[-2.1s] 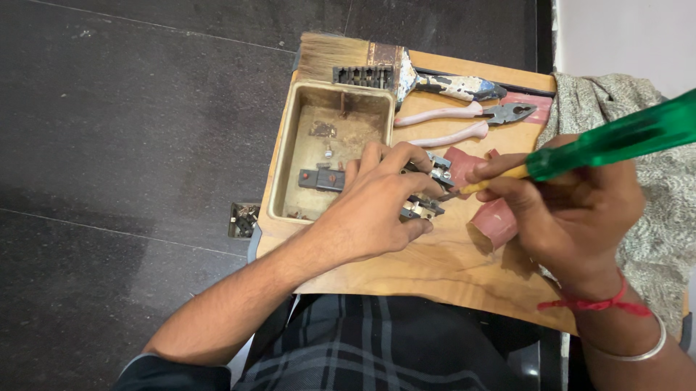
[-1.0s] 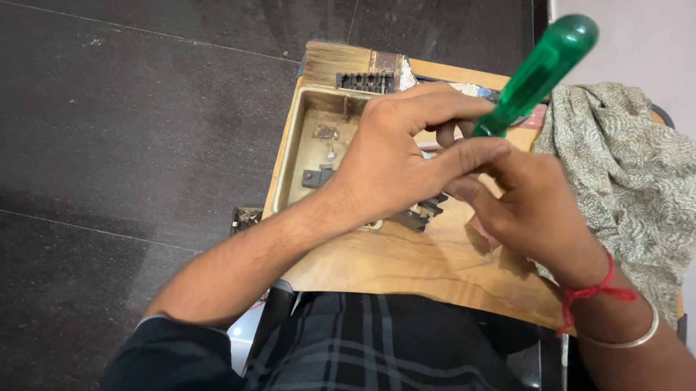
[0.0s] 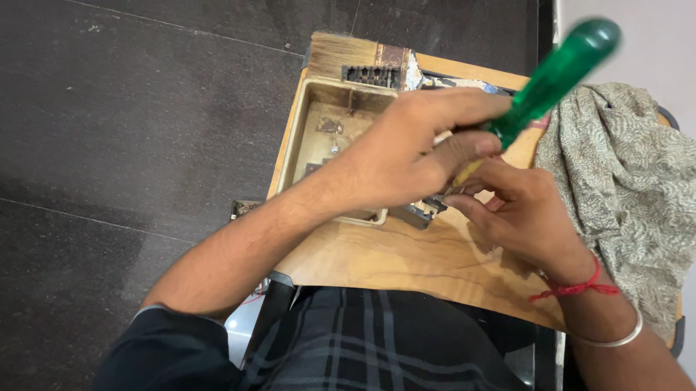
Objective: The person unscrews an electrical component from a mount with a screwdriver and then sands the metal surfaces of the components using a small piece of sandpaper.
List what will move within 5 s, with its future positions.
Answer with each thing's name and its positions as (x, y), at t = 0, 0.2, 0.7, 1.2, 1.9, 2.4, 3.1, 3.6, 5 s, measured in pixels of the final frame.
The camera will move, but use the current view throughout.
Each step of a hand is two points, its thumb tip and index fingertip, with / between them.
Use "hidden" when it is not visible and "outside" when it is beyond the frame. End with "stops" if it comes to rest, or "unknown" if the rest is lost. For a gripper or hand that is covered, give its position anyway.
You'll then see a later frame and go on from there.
green-handled screwdriver: (522, 112) (546, 134) (549, 117) (519, 106) (545, 108) (530, 108) (547, 113) (540, 115) (532, 113)
left hand: (486, 145)/(513, 110) (509, 152)/(549, 119) (512, 148)/(544, 110) (527, 151)/(541, 114) (519, 150)/(532, 113) (528, 158)/(539, 114) (524, 155)/(534, 128) (509, 140)/(531, 121) (525, 167)/(533, 129)
right hand: (453, 204)/(458, 195) (452, 198)/(455, 185) (462, 197)/(468, 196) (461, 183)/(467, 174) (452, 177)/(466, 162) (462, 174)/(465, 159) (469, 178)/(466, 161) (471, 166)/(476, 148) (481, 169)/(482, 148)

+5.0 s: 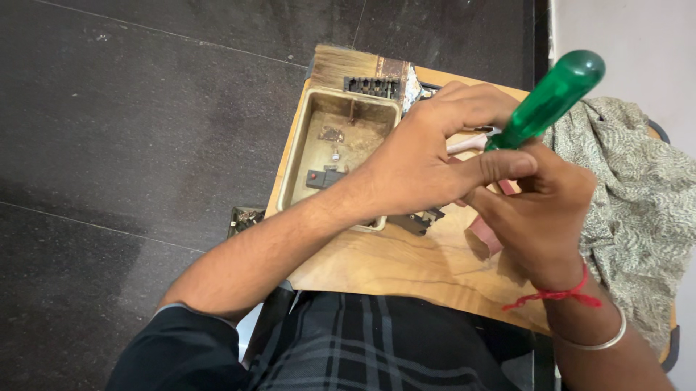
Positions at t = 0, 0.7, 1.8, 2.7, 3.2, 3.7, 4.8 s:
green-handled screwdriver: (524, 123) (531, 127) (523, 115) (524, 124) (517, 115) (519, 143) (511, 122)
electrical contact block: (419, 219) (419, 219) (419, 219) (419, 219) (419, 219) (419, 219) (431, 196)
left hand: (518, 173)/(525, 138) (523, 174)/(519, 154) (513, 161)/(528, 129) (523, 166)/(526, 144) (515, 162)/(523, 133) (458, 209)/(475, 140) (446, 208)/(440, 197)
right hand: (477, 176)/(478, 155) (470, 176)/(475, 156) (473, 183)/(460, 171) (462, 175)/(476, 157) (472, 176)/(468, 165) (466, 180)/(460, 177) (478, 141)/(513, 82)

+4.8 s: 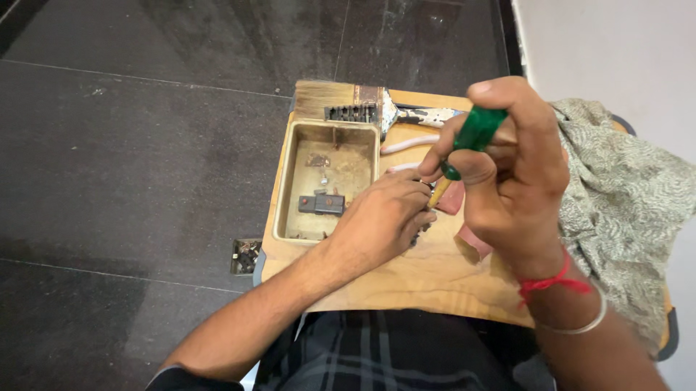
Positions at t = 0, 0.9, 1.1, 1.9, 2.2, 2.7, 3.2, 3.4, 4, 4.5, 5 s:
green-handled screwdriver: (462, 152) (482, 164) (485, 173) (505, 165) outside (560, 164) (566, 174) stops
beige plastic parts tray: (327, 181) (327, 181) (327, 181) (327, 181) (327, 181) (327, 181) (342, 178) (342, 178) (336, 170) (338, 173) (327, 185)
left hand: (434, 221)/(428, 211) (405, 252)/(431, 213) (408, 254)/(428, 217) (411, 251)/(432, 212) (412, 250)/(432, 209) (363, 206)/(357, 156) (302, 179)/(291, 173) (301, 176)/(285, 175) (293, 177)/(278, 177) (294, 179)/(276, 178) (297, 176)/(283, 174)
right hand: (448, 163)/(471, 110) (469, 171)/(505, 111) (474, 169)/(532, 104) (491, 167)/(561, 107) (675, 114)/(660, 113) (567, 176)/(574, 162) (422, 172)/(419, 159) (373, 165)/(369, 155) (342, 174)/(331, 166) (339, 172)/(331, 162) (344, 176)/(344, 170)

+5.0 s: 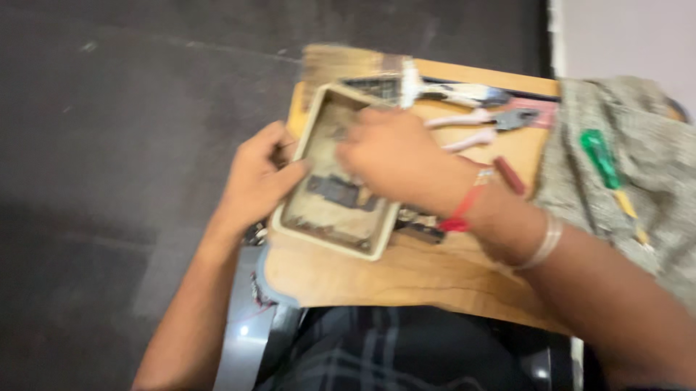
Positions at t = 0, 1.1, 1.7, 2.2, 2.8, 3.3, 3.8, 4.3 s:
curled red sandpaper square: (506, 236) (506, 236) (503, 236) (496, 221) (504, 219) stops
small metal contact piece: hidden (506, 178) (506, 178) (506, 178) hidden hidden (499, 216) (497, 215)
left hand: (306, 163)/(291, 160) (536, 273)/(534, 256) (492, 265)/(493, 245) (493, 261)/(504, 239) (515, 302)/(501, 236) (517, 304)/(494, 238) stops
right hand: (360, 165)/(360, 158) (556, 190)/(554, 179) (553, 196)/(544, 184) (565, 187)/(560, 176) (524, 185)/(518, 176) (523, 186)/(521, 180) (507, 222)/(516, 212) (506, 220)/(526, 215)

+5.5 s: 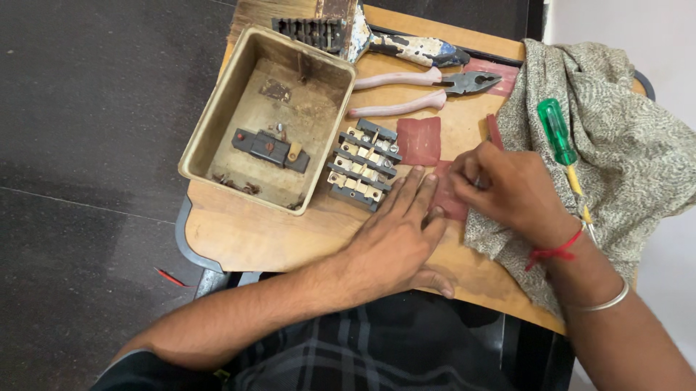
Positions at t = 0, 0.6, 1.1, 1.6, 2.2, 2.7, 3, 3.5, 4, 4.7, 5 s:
small metal contact piece: hidden hidden (462, 166) (468, 172) (499, 160) (508, 182) (465, 188) (447, 190) hidden hidden hidden
left hand: (450, 297)/(428, 221) (447, 298)/(431, 227) (455, 298)/(432, 223) (437, 226)/(446, 204) (435, 229)/(452, 212) (454, 236)/(447, 205) (457, 249)/(442, 221) (459, 259)/(457, 205) (461, 275)/(450, 211) (460, 282)/(451, 212) (457, 291)/(454, 214)
right hand: (447, 188)/(470, 182) (447, 190)/(474, 186) (469, 175)/(499, 167) (472, 170)/(498, 157) (504, 166)/(545, 166) (514, 180)/(544, 229) (474, 187)/(505, 183) (460, 191)/(469, 181) (456, 198)/(466, 190) (454, 191)/(477, 182) (457, 190)/(477, 182)

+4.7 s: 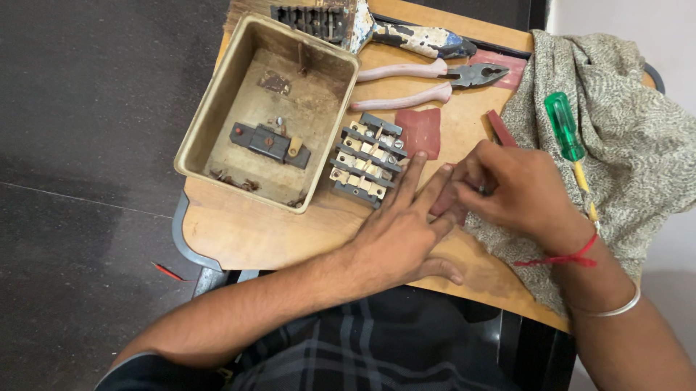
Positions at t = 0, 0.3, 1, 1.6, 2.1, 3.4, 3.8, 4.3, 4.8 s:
left hand: (463, 284)/(454, 212) (460, 294)/(458, 213) (461, 303)/(461, 214) stops
right hand: (458, 190)/(483, 182) (461, 189)/(483, 181) (458, 192)/(484, 182) (456, 198)/(478, 184) (463, 200)/(480, 186) (463, 195)/(499, 196) (464, 194)/(492, 192) (463, 194)/(487, 196) (459, 200)/(480, 193)

